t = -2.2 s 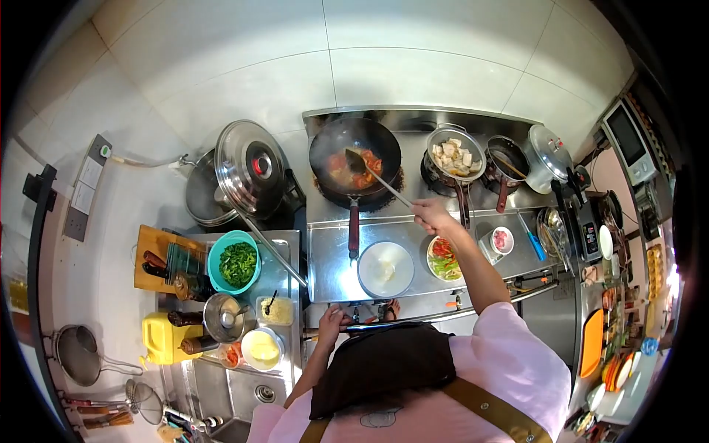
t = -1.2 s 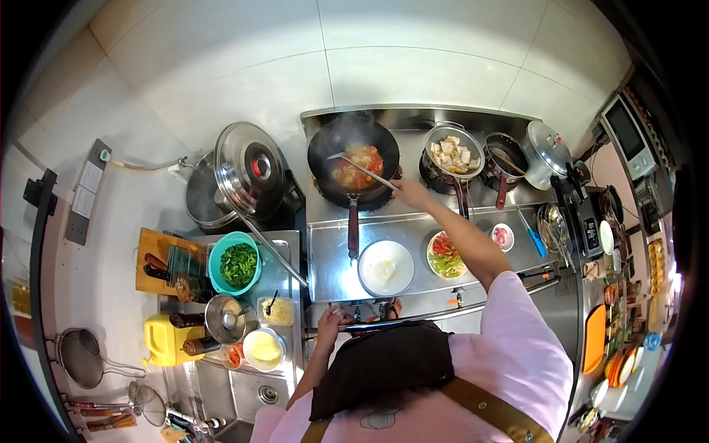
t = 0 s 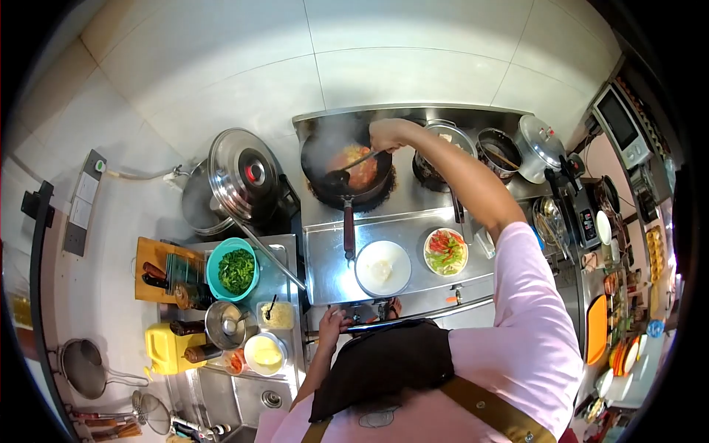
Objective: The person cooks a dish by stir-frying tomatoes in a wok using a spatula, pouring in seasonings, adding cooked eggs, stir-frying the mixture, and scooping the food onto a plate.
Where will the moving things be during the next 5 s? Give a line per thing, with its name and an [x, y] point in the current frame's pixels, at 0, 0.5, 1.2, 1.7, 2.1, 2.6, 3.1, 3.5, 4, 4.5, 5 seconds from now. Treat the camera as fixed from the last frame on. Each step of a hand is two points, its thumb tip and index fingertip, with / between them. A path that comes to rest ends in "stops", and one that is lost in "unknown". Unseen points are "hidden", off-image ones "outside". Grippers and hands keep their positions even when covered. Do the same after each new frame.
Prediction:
long-handled metal spatula: [361, 161] [373, 149] [375, 128] [377, 174] [368, 186] [362, 182] [364, 186] [359, 186] [369, 190] [378, 174] [403, 169]
handful of chopped green scallions: hidden hidden hidden hidden hidden hidden hidden hidden hidden [231, 268] [309, 172]
left hand: [339, 313]/[337, 307] [337, 320]/[335, 315] [348, 261]/[348, 257] [346, 237]/[347, 243] [334, 251]/[334, 249] [241, 266]/[235, 264] [237, 254]/[222, 257] [247, 256]/[235, 255] [232, 259]/[230, 255] [229, 263]/[230, 259] [312, 172]/[314, 168]
right hand: [381, 150]/[391, 149] [386, 135]/[388, 131] [403, 124]/[403, 121] [391, 192]/[392, 191] [382, 208]/[384, 204] [379, 209]/[382, 212] [391, 222]/[391, 222] [383, 220]/[383, 220] [386, 216]/[387, 217] [399, 208]/[400, 215] [412, 202]/[415, 211]

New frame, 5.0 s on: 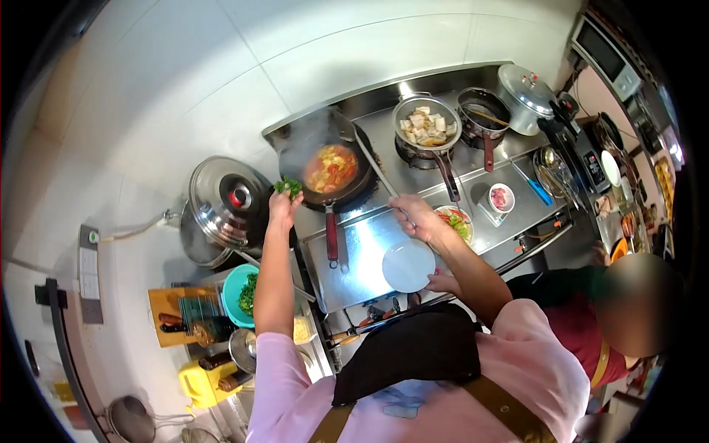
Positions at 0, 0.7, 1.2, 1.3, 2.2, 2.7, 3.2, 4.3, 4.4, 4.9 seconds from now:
long-handled metal spatula: [374, 166] [379, 174] [357, 189] [361, 186] [369, 154] [366, 152] [351, 157] [372, 179] [370, 181] [372, 203]
handful of chopped green scallions: [288, 186] [328, 167] [328, 167] [328, 167] [328, 167] hidden hidden hidden hidden hidden
left hand: [287, 188]/[289, 183] [294, 171]/[293, 163] [230, 270]/[231, 267] [232, 279]/[233, 276] [236, 294]/[238, 294] [249, 284]/[254, 283] [314, 250]/[317, 250] [350, 222]/[347, 229] [352, 222]/[350, 230] [347, 241]/[344, 251]
right hand: [392, 200]/[397, 208] [397, 204]/[400, 211] [386, 213]/[387, 217] [387, 209]/[389, 213] [389, 151]/[394, 155] [384, 135]/[390, 129] [374, 148]/[381, 146] [412, 182]/[409, 178] [410, 193]/[407, 189] [414, 211]/[408, 206]

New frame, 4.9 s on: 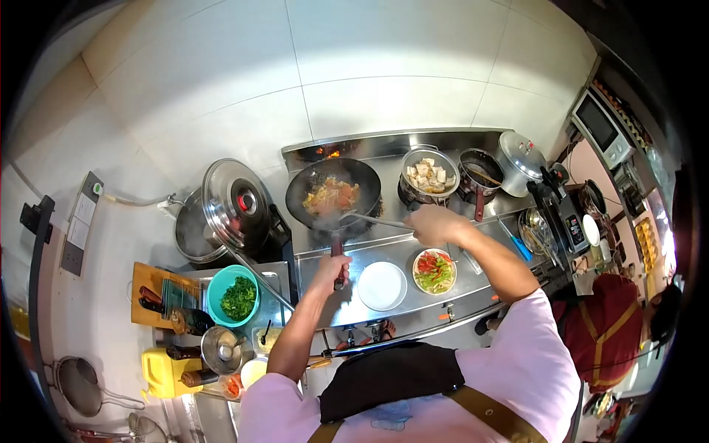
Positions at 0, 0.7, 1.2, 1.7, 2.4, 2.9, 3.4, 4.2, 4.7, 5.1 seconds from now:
long-handled metal spatula: [382, 221] [379, 206] [370, 179] [359, 178] [337, 183] [372, 195] [354, 192] [362, 179] [376, 168] [346, 189]
left hand: [351, 254]/[347, 262] [352, 253]/[349, 258] [354, 253]/[351, 255] [353, 253]/[349, 255] [350, 256]/[344, 255] [349, 258]/[341, 256] [348, 259]/[339, 256] [349, 258]/[341, 256] [345, 264]/[343, 266] [347, 315]/[348, 314]
right hand: [416, 233]/[412, 229] [412, 210]/[412, 207] [390, 181]/[393, 186] [385, 183]/[383, 182] [365, 187]/[363, 187] [412, 196]/[407, 195] [382, 182]/[381, 181] [388, 176]/[392, 177] [398, 159]/[403, 160] [373, 200]/[364, 191]

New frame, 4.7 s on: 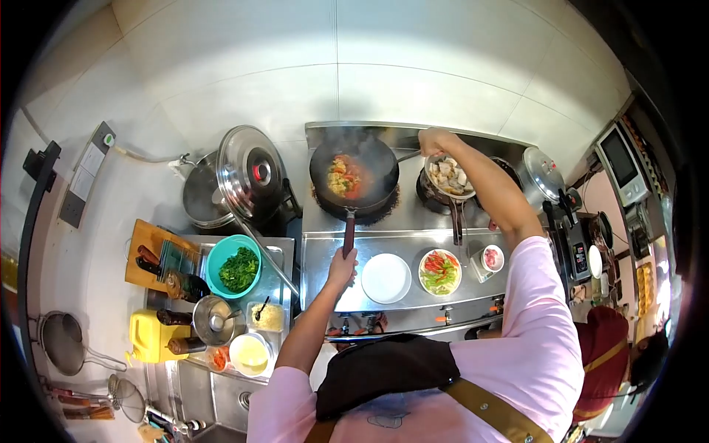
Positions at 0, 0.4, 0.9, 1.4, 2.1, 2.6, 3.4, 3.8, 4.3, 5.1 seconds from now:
black wok with red-brown handle: [353, 171] [354, 171] [354, 171] [354, 171] [354, 171] [354, 171] [356, 179] [363, 208] [360, 208] [357, 201]
long-handled metal spatula: [403, 158] [369, 174] [391, 207] [404, 205] [410, 175] [404, 175] [395, 208] [406, 251] [427, 291] [421, 301]
left hand: [356, 251]/[353, 252] [348, 302]/[349, 302] [353, 325]/[352, 324] [367, 324]/[369, 326] [361, 331]/[361, 330] [355, 297]/[356, 299] [356, 262]/[352, 263] [341, 297]/[336, 297] [334, 295]/[330, 296] [336, 289]/[332, 292]
right hand: [427, 154]/[431, 155] [394, 190]/[387, 180] [426, 246]/[417, 224] [418, 243]/[421, 231] [438, 186]/[440, 183] [430, 174]/[432, 175] [419, 227]/[416, 219] [433, 279]/[432, 268] [454, 327]/[453, 314] [449, 313]/[452, 310]

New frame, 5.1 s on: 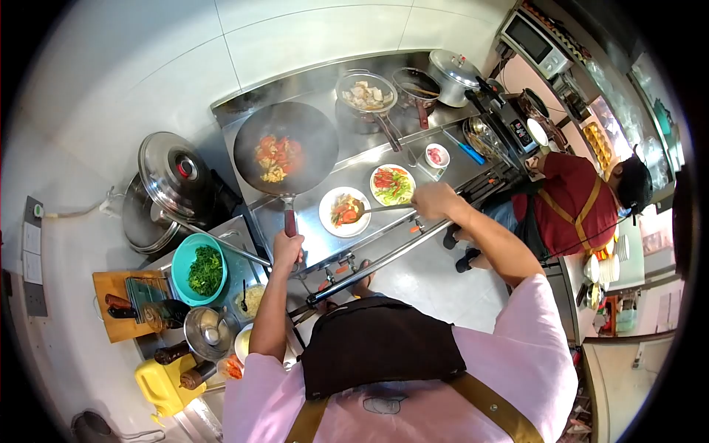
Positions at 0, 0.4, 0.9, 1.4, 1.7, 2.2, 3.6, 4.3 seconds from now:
long-handled metal spatula: [388, 208] [399, 197] [387, 148] [323, 154] [325, 165] [374, 179] [406, 201] [398, 222]
right hand: [420, 207]/[421, 205] [435, 194]/[434, 192] [436, 155]/[432, 152] [357, 158]/[355, 153] [360, 176]/[356, 170] [416, 195]/[410, 186] [444, 197]/[446, 196] [436, 251]/[433, 240]

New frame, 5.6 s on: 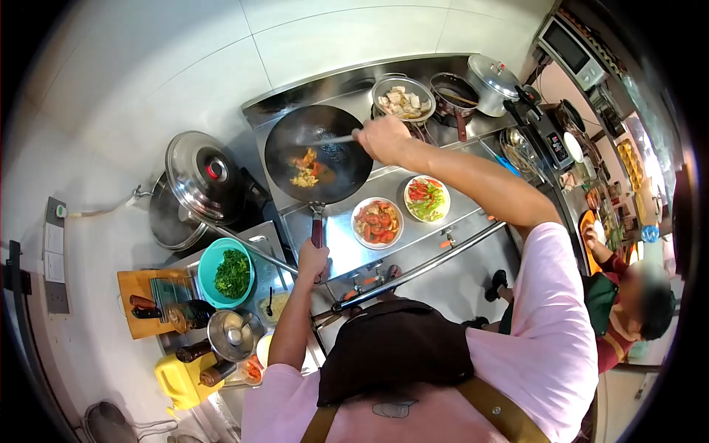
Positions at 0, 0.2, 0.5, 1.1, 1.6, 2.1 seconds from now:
black wok with red-brown handle: [318, 155] [319, 154] [322, 154] [333, 163] [340, 169] [353, 175]
long-handled metal spatula: [331, 141] [356, 156] [348, 144] [367, 171] [395, 185] [414, 233]
left hand: [326, 249]/[323, 250] [325, 249]/[323, 250] [326, 248]/[324, 248] [320, 265]/[316, 264] [316, 273]/[310, 272] [317, 274]/[311, 269]
right hand: [371, 144]/[368, 139] [396, 151]/[386, 144] [392, 169]/[378, 149] [418, 191]/[401, 175] [444, 215]/[426, 196] [449, 268]/[440, 243]

